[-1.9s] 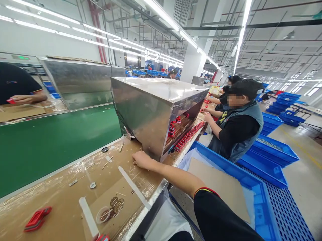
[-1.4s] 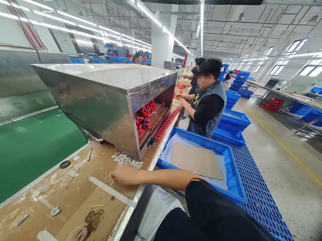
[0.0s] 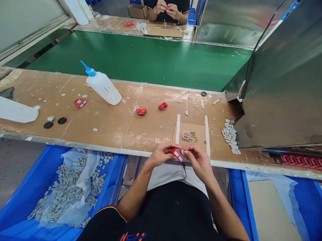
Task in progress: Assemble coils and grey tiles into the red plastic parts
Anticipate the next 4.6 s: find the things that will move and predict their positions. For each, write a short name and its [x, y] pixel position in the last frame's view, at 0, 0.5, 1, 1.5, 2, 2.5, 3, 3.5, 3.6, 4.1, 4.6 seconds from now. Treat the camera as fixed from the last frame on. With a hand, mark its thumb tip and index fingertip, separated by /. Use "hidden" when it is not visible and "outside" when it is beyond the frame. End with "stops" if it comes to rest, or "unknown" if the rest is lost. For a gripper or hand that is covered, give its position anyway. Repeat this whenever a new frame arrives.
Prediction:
red plastic toy car shell: [178, 155] [177, 156] [178, 155] [182, 154] [184, 154] [183, 156] [183, 153] [184, 159] [186, 159] [194, 170] [191, 176]
left hand: [179, 159]/[179, 150] [179, 158]/[180, 151] [181, 158]/[181, 154] [181, 157]/[184, 157] [181, 157]/[183, 158] [179, 160]/[181, 160] [187, 161]/[187, 153] [188, 167]/[187, 157] [192, 167]/[191, 160] [197, 178]/[195, 163] [196, 186]/[193, 168]
right hand: [182, 151]/[181, 153] [183, 151]/[180, 155] [184, 157]/[180, 155] [183, 158]/[180, 151] [185, 156]/[181, 151] [184, 157]/[180, 153] [188, 158]/[185, 153] [189, 163]/[185, 164] [191, 165]/[187, 166] [201, 178]/[196, 174] [196, 180]/[198, 186]

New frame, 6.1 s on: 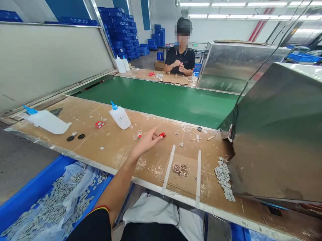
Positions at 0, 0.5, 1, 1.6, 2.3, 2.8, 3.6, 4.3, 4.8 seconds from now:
red plastic toy car shell: [163, 135] [161, 142] [158, 140] [165, 177] [161, 171] [165, 174] [168, 177] stops
thin wooden glue stick: hidden hidden hidden hidden hidden [177, 167] [180, 166] [175, 175] [174, 175]
left hand: [161, 137]/[160, 129] [162, 146]/[163, 143] [162, 138]/[164, 133] [164, 179]/[169, 172] [159, 173]/[162, 166] [166, 178]/[167, 169] [171, 182]/[169, 175] [172, 184]/[171, 177] [172, 183]/[173, 177]

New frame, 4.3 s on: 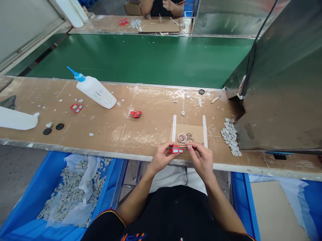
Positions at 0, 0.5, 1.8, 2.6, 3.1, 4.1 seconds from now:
red plastic toy car shell: [177, 150] [177, 150] [176, 150] [178, 154] [180, 159] [179, 159]
small grey tile: hidden hidden hidden [205, 150] [183, 155] [181, 156]
left hand: [181, 154]/[178, 148] [180, 154]/[179, 148] [180, 155]/[178, 149] [179, 159]/[181, 147] [179, 162]/[181, 154] [179, 160]/[179, 157]
right hand: [188, 145]/[184, 146] [186, 147]/[182, 148] [224, 124]/[222, 126] [206, 150]/[203, 152] [183, 153]/[181, 156] [180, 162]/[179, 152]

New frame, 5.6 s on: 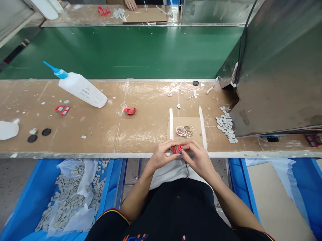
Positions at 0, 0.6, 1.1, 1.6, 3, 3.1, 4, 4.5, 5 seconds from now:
red plastic toy car shell: [177, 149] [188, 158] outside hidden [299, 140] stops
red plastic toy car shell: [130, 111] [130, 111] [137, 118] [146, 127] [173, 145] stops
right hand: [183, 150]/[181, 151] [194, 160]/[194, 164] [314, 136]/[302, 141] unknown

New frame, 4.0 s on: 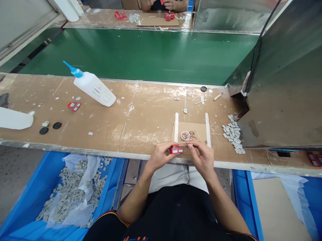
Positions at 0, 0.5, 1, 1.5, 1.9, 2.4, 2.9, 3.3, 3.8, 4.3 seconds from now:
red plastic toy car shell: [177, 150] [176, 149] [175, 150] [177, 158] [176, 158] [176, 155] [180, 153] [181, 153] [175, 155] [177, 156]
small grey tile: hidden hidden [224, 128] [181, 155] [180, 154] [179, 153] hidden hidden hidden hidden
left hand: [178, 152]/[180, 147] [177, 153]/[178, 148] [177, 153]/[179, 147] [178, 159]/[180, 154] [178, 160]/[181, 155] [177, 156]/[178, 154] [177, 156]/[178, 155] [178, 156]/[179, 154] [180, 161]/[181, 152] [179, 162]/[182, 154]
right hand: [190, 144]/[186, 145] [208, 132]/[205, 127] [225, 124]/[221, 127] [183, 155]/[180, 156] [183, 153]/[181, 160] [180, 157]/[177, 153] [179, 156]/[177, 149] [178, 157]/[176, 151] [181, 157]/[179, 157] [179, 157]/[180, 161]

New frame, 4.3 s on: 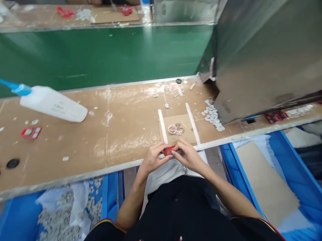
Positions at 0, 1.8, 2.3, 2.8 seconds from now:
bunch of red toy car shells: hidden [251, 91] [250, 91] [303, 77]
right hand: [170, 152]/[172, 155] [263, 86]/[286, 72] [259, 86]/[269, 73] [262, 104]/[271, 83]

